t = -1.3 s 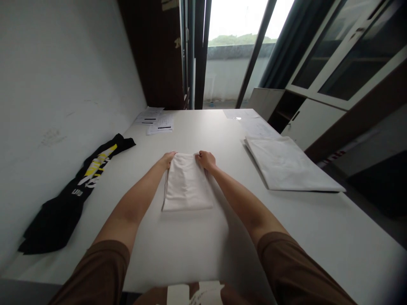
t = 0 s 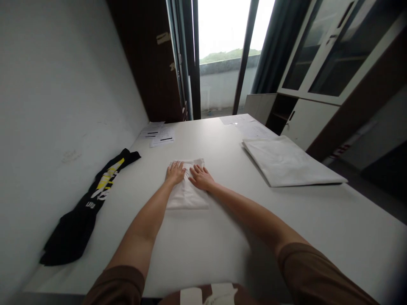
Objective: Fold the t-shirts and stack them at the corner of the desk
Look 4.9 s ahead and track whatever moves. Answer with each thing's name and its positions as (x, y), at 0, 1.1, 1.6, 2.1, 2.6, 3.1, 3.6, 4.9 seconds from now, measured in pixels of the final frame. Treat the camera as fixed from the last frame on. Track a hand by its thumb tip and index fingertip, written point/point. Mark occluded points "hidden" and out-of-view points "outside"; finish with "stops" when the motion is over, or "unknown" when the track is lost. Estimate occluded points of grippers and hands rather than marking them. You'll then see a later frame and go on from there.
left hand: (185, 170)/(183, 163) (181, 204)/(182, 190) (190, 213)/(196, 199) (202, 212)/(207, 200) (216, 223)/(223, 208) unknown
right hand: (189, 179)/(190, 169) (192, 194)/(193, 180) (190, 172)/(188, 164) (201, 167)/(199, 163) (203, 170)/(200, 168) (195, 179)/(190, 173) (206, 166)/(204, 162) (197, 173)/(195, 166)

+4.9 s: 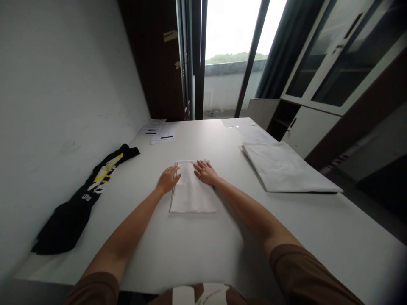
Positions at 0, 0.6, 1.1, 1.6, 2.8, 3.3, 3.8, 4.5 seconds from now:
left hand: (180, 175)/(180, 169) (183, 183)/(184, 174) (177, 179)/(175, 171) (177, 178)/(177, 171) (186, 184)/(184, 174) (185, 189)/(186, 178) (184, 207)/(186, 190) (178, 199)/(180, 188)
right hand: (195, 173)/(194, 166) (195, 174)/(195, 164) (203, 169)/(207, 166) (198, 175)/(200, 166) (191, 178)/(190, 170) (193, 177)/(193, 171) (195, 205)/(193, 188) (195, 215)/(190, 217)

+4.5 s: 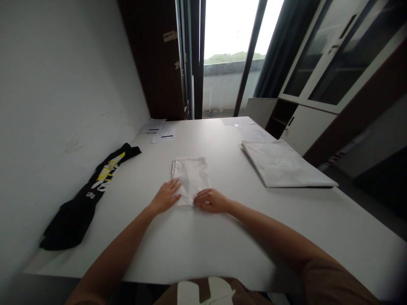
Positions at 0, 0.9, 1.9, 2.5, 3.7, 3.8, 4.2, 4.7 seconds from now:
left hand: (181, 195)/(182, 185) (185, 213)/(190, 221) (190, 210)/(199, 206) (191, 209)/(196, 195) (207, 229)/(214, 208) (206, 227)/(212, 204) (206, 226)/(208, 203) (205, 225)/(207, 202)
right hand: (198, 209)/(194, 211) (200, 199)/(195, 195) (195, 188)/(189, 182) (199, 181)/(197, 172) (196, 169)/(195, 161) (194, 169)/(193, 161) (185, 174)/(181, 167) (178, 172)/(173, 165)

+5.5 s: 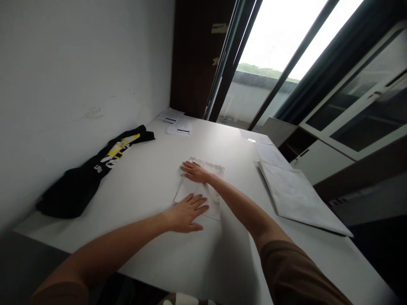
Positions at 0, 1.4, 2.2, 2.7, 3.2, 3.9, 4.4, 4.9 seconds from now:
right hand: (186, 172)/(182, 164) (203, 187)/(197, 176) (206, 176)/(203, 171) (204, 176)/(200, 172) (208, 166)/(204, 161) (206, 183)/(199, 184) (211, 164)/(206, 163) (202, 179)/(197, 182)

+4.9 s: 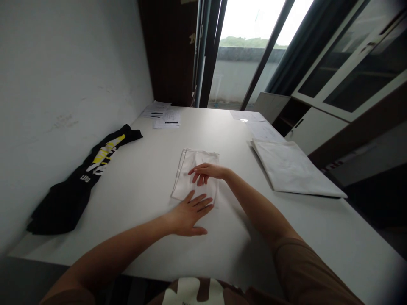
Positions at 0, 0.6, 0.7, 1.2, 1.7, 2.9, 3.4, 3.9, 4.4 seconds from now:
left hand: (208, 235)/(216, 207) (208, 235)/(216, 207) (208, 235)/(216, 207) (204, 221)/(211, 198) (207, 181)/(206, 169) (198, 156)/(196, 149) (201, 164)/(200, 157) (205, 176)/(204, 164) (207, 205)/(211, 185)
right hand: (194, 171)/(190, 174) (203, 149)/(200, 149) (204, 149)/(200, 148) (205, 152)/(201, 151) (211, 151)/(206, 151) (213, 157)/(210, 151) stops

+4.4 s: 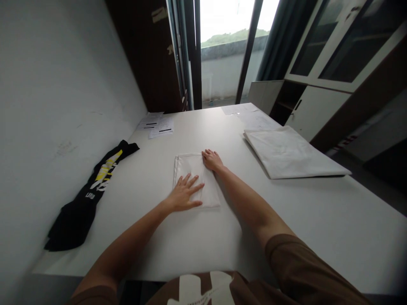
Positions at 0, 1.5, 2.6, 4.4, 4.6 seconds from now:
white t-shirt: (196, 180) (196, 180) (192, 182) (285, 135) (321, 133)
left hand: (201, 203)/(204, 184) (213, 238)/(221, 206) (186, 166)/(178, 156) (179, 163)/(182, 162) (184, 164)/(187, 164)
right hand: (203, 157)/(200, 153) (191, 165)/(190, 157) (204, 161)/(200, 154) (327, 98)/(303, 102) (345, 89)/(325, 103)

